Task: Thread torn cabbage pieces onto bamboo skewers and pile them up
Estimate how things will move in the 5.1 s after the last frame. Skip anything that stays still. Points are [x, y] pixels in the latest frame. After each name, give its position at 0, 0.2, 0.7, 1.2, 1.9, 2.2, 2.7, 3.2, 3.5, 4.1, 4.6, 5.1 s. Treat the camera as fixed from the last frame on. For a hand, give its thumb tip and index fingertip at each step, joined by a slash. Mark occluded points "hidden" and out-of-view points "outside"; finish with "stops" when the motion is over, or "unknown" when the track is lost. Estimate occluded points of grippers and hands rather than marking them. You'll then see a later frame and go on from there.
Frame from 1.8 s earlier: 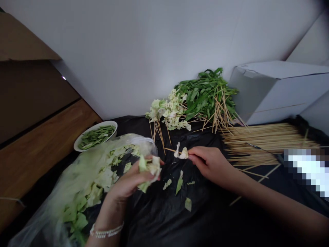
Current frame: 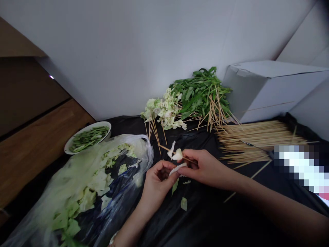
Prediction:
bamboo skewer with white cabbage pieces: [178, 155] [177, 160] [177, 160] [177, 160] [174, 169] [173, 190] [174, 159] [176, 149] [174, 152] [171, 158] stops
white cabbage piece: [177, 169] [179, 171] [182, 173] [181, 174] [182, 187] [181, 213] [176, 177] [168, 167] [154, 153] [153, 152] [155, 153] [157, 154]
left hand: [182, 172]/[176, 170] [183, 175]/[177, 172] [182, 177]/[177, 174] [181, 178]/[176, 175] [172, 196]/[173, 186] [166, 214]/[170, 200] [157, 177]/[162, 183] [169, 165]/[168, 161] [153, 157]/[149, 151] [151, 156]/[147, 149] [152, 157]/[150, 152] [156, 158]/[155, 154]
right hand: [179, 169]/[184, 170] [180, 171]/[185, 173] [180, 174]/[186, 173] [179, 174]/[183, 172] [182, 187]/[174, 186] [183, 219]/[175, 214] [176, 173]/[177, 179] [179, 162]/[183, 168] [181, 160]/[185, 169] [181, 161]/[177, 167] [181, 163]/[179, 171] [184, 164]/[180, 173]

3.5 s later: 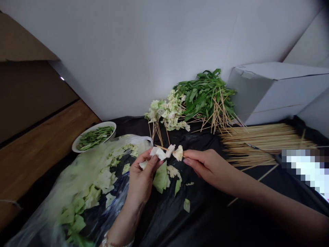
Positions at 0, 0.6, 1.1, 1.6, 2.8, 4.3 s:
bamboo skewer with white cabbage pieces: [178, 153] [175, 158] [175, 160] [176, 160] [174, 159] [178, 158]
white cabbage piece: [158, 153] [157, 152] [159, 154] [161, 154] [165, 154] [161, 153]
left hand: [158, 157]/[153, 151] [155, 156]/[151, 149] [156, 157]/[154, 152] [160, 158]/[159, 154] [163, 161]/[164, 155] [160, 157]/[156, 149]
right hand: [185, 160]/[188, 170] [185, 161]/[180, 168] [185, 164]/[182, 172] [188, 165]/[183, 173] [184, 165]/[179, 169] [189, 160]/[187, 168]

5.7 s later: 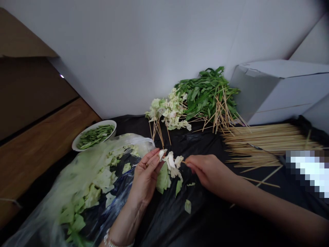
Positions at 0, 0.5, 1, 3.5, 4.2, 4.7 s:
bamboo skewer with white cabbage pieces: [178, 161] [179, 162] [179, 163] [165, 109] stops
white cabbage piece: [163, 156] [165, 156] [166, 157] [164, 103] stops
left hand: [160, 157]/[158, 150] [162, 158]/[160, 150] [163, 159]/[161, 151] [183, 173]/[184, 172] [183, 172]/[183, 169] [181, 171]/[182, 167]
right hand: [190, 165]/[191, 174] [189, 165]/[193, 176] [189, 166]/[193, 175] [155, 118]/[153, 116] [246, 159]/[243, 162] [240, 158]/[240, 161]

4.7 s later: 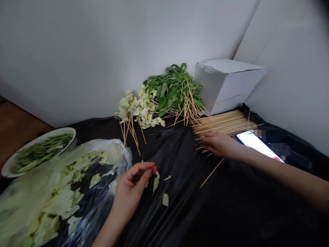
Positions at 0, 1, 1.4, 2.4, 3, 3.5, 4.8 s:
light green cabbage piece: hidden [139, 175] [132, 172] [150, 173] [151, 170] [150, 178] [128, 167]
bamboo skewer: [224, 146] [206, 148] [178, 154] [182, 156] [178, 160] [178, 163] [185, 155]
left hand: [153, 169]/[154, 166] [140, 183]/[137, 178] [126, 173]/[133, 166] [145, 165]/[151, 162] [155, 172]/[153, 169] [159, 177]/[157, 179] [124, 157]/[125, 157]
right hand: [206, 145]/[206, 148] [186, 147]/[187, 150] [153, 165]/[141, 164] [152, 172]/[154, 164] [157, 172]/[165, 173] [161, 176]/[166, 180] [156, 167]/[161, 168]

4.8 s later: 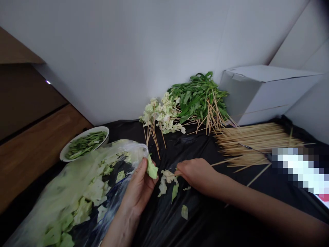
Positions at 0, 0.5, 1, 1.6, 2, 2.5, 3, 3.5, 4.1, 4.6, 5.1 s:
light green cabbage piece: [152, 168] [162, 164] [166, 168] [159, 160] [159, 160] [161, 161] [160, 159] [162, 160] [164, 161] [166, 162] [163, 161]
bamboo skewer: [208, 166] [210, 165] [209, 166] [203, 158] [203, 161] [214, 168] [214, 165] [215, 170] [220, 175] [222, 176] [216, 166]
left hand: [149, 158]/[150, 158] [164, 168]/[159, 162] [168, 169]/[164, 165] [158, 165]/[155, 158] [159, 165]/[155, 158] [161, 166]/[158, 159] [159, 165]/[156, 159] [161, 166]/[159, 158] [164, 168]/[162, 157] [165, 168]/[162, 157] [164, 169]/[159, 159]
right hand: [177, 173]/[182, 174] [182, 164]/[174, 152] [182, 167]/[174, 157] [184, 161]/[183, 165] [185, 162]/[183, 165] [185, 166]/[183, 170] [183, 164]/[180, 167] [183, 166]/[180, 170] [185, 170]/[181, 173] [184, 170]/[181, 172] [184, 166]/[183, 170]

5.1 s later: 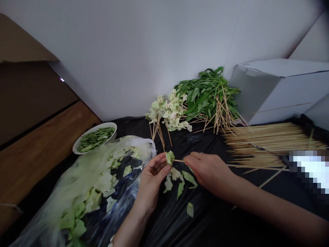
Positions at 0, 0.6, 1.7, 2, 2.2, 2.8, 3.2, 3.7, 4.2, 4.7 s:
bamboo skewer: [225, 165] [211, 156] [211, 158] [211, 159] [211, 159] [206, 156] [206, 156] [204, 153] [205, 155] [205, 155]
left hand: [171, 166]/[166, 156] [165, 161]/[164, 154] [172, 165]/[169, 157] [171, 165]/[169, 158] [168, 167]/[170, 158] [169, 163]/[166, 158] [172, 164]/[169, 159] [169, 164]/[166, 154] [167, 162]/[162, 157] [169, 163]/[167, 161]
right hand: [191, 164]/[189, 168] [193, 161]/[186, 163] [187, 166]/[184, 165] [189, 165]/[187, 167] [190, 167]/[189, 169] [190, 162]/[188, 163] [189, 164]/[189, 167] [189, 158]/[187, 164] [188, 157]/[184, 163] [188, 158]/[185, 162]

